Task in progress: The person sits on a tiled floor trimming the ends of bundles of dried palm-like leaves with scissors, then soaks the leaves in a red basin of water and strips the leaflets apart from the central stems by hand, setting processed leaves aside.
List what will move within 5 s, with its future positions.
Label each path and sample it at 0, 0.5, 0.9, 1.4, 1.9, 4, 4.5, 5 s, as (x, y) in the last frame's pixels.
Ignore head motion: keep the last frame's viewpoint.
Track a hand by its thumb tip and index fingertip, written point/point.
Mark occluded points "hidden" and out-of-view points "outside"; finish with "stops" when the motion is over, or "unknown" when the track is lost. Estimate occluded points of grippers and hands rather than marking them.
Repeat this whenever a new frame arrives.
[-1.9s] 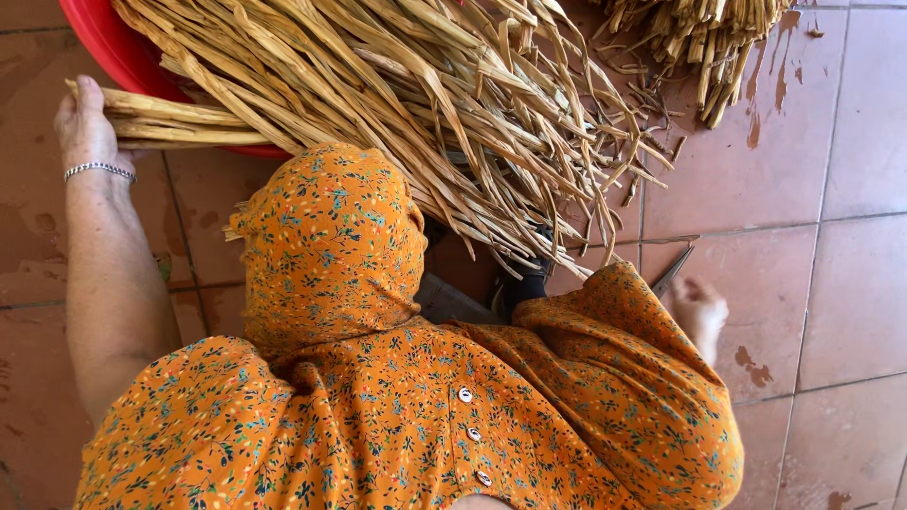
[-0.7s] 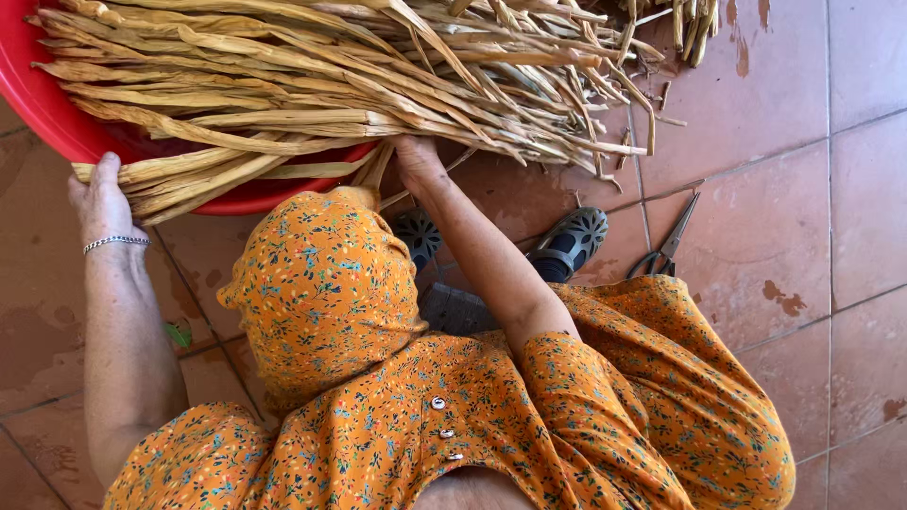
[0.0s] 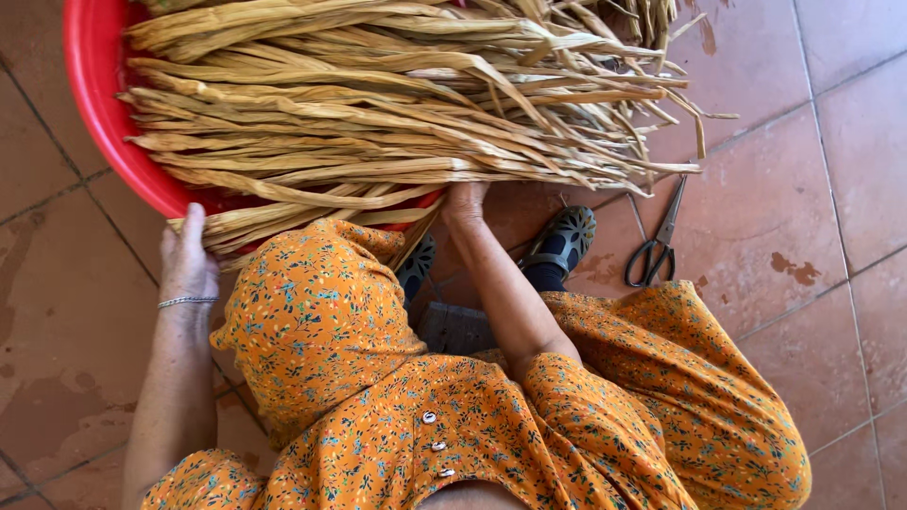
bundle of dried leaves: (390, 106) (526, 88) (563, 90) (545, 95) (528, 99) (562, 80) (564, 52) (566, 65)
red plastic basin: (276, 78) (449, 53) (488, 59) (496, 76) (502, 92) (477, 14) stops
left hand: (194, 205)/(195, 200) (340, 157)/(337, 158) (403, 113)/(407, 123) (420, 159)/(412, 139) (399, 204)/(397, 191) (561, 157)/(602, 30) (488, 112)/(560, 60) (514, 118)/(542, 79)
right hand: (468, 136)/(469, 127) (633, 131)/(627, 113) (683, 90)/(679, 82) unknown

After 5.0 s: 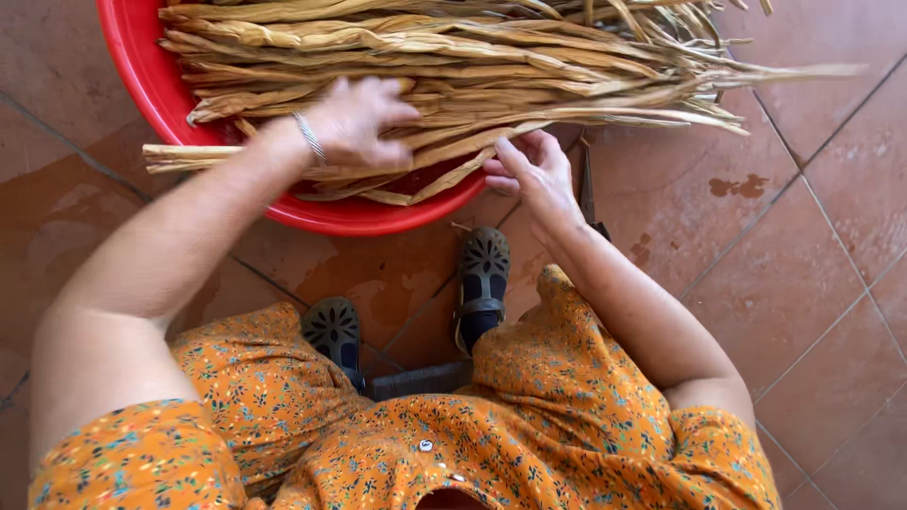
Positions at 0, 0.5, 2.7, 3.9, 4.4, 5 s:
bundle of dried leaves: (432, 78) (435, 51) (454, 68) (433, 44) (433, 70) (437, 52)
left hand: (404, 151)/(417, 98) outside unknown
right hand: (504, 136)/(511, 127) (448, 106)/(468, 103) (461, 67)/(463, 64) (461, 75)/(459, 73) (467, 69)/(457, 67) (446, 1)/(458, 3)

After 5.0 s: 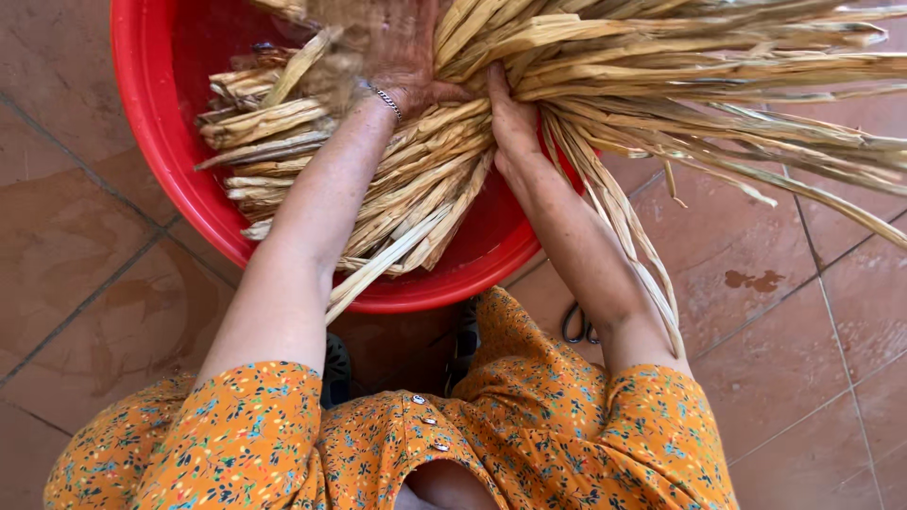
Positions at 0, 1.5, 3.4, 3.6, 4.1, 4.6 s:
bundle of dried leaves: (475, 99) (237, 74) (209, 73) (197, 67) (231, 108) (219, 112)
left hand: (488, 98)/outside (276, 58)/(289, 20) (259, 168)/(185, 144) (271, 150)/(196, 123) (161, 100)/(128, 86) (66, 162)/(81, 102)

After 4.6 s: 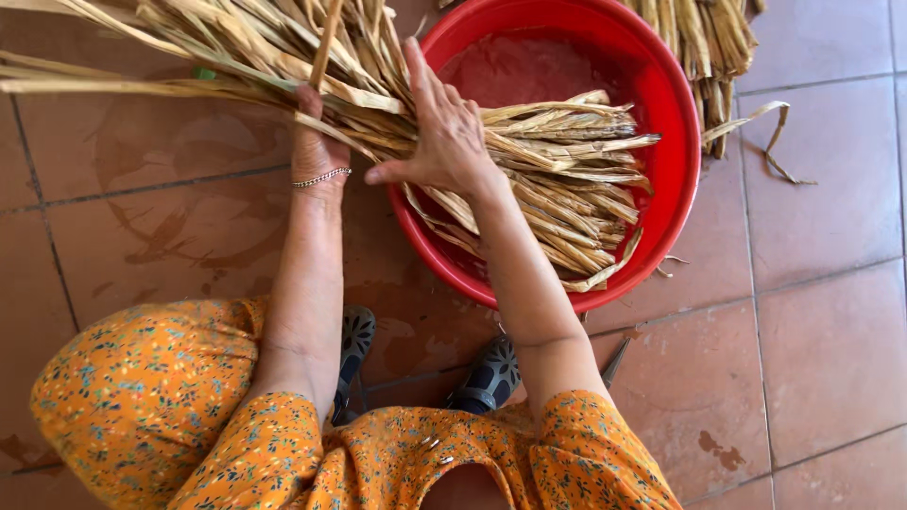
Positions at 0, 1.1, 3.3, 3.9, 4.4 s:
bundle of dried leaves: (411, 120) (513, 189) (518, 207) (512, 225) (533, 224)
black-handled scissors: (611, 368) (611, 368) (611, 368) (587, 404) (669, 397)
left hand: (309, 89)/(327, 67) (470, 147)/(502, 66) (475, 144)/(520, 113) (466, 148)/(533, 135) (495, 158)/(562, 158)
right hand: (371, 187)/(421, 42) (533, 111)/(594, 75) unknown

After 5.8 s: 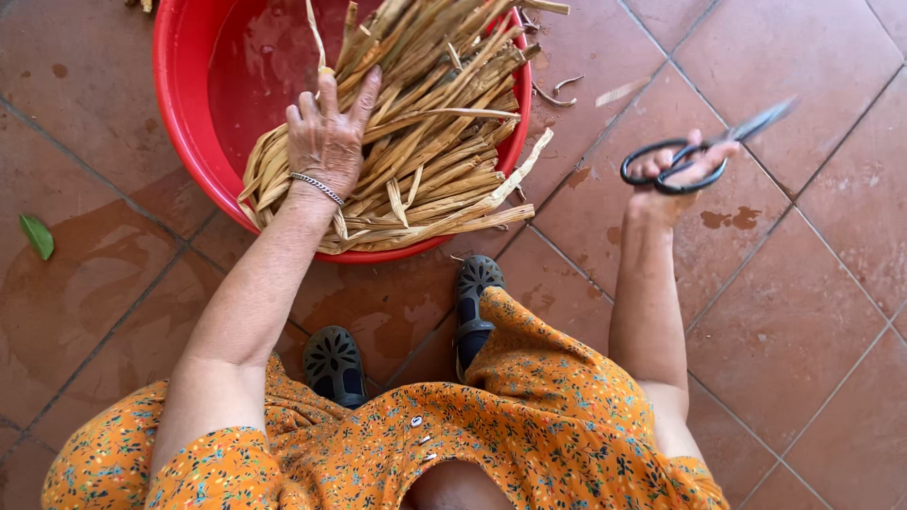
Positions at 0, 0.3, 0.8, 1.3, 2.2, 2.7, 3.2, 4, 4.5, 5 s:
bundle of dried leaves: (397, 135) (391, 131) (353, 136) (334, 139) (363, 114) (287, 143) (256, 163) (270, 171) (298, 178) (270, 181)
black-handled scissors: (704, 147) (624, 198) (592, 180) (582, 191) (451, 103) (624, 140) (575, 194) stops
left hand: (328, 112)/(375, 66) (314, 124)/(328, 51) (282, 88)/(223, 16) (232, 83)/(151, 25) (313, 75)/(226, 14) (90, 98)/(55, 99) (74, 177)/outside (370, 205)/(367, 155) (314, 200)/(338, 161) (359, 188)/(364, 130)
right hand: (732, 149)/(685, 145) (612, 191)/(615, 193) (572, 189)/(597, 186) (566, 211)/(597, 193) (464, 117)/(425, 114) (611, 140)/(606, 134) (560, 205)/(579, 192) (490, 128)/(506, 104) (434, 199)/(421, 139) (458, 183)/(416, 112)

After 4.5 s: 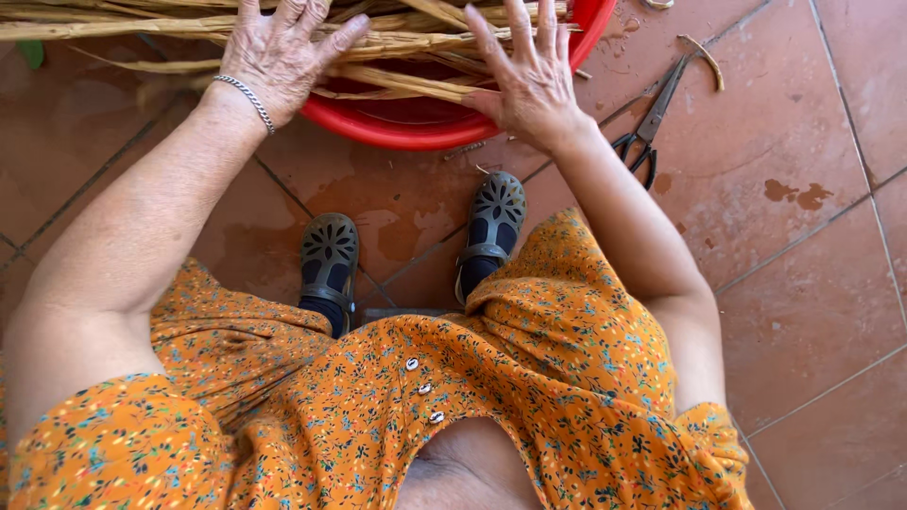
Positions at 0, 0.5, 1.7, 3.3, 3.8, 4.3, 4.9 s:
bundle of dried leaves: (312, 31) (277, 25) outside stops
single dried leaf strip: hidden hidden (441, 98) (504, 156) (695, 97) (661, 143) (572, 85)
left hand: (331, 71)/(367, 23) (387, 68)/outside (495, 72)/(494, 34) (711, 84)/(682, 98) (658, 120)/(630, 129) (542, 187)/(520, 188) (391, 85)/(405, 55)
right hand: (473, 100)/(474, 12) (504, 89)/outside outside outside unknown

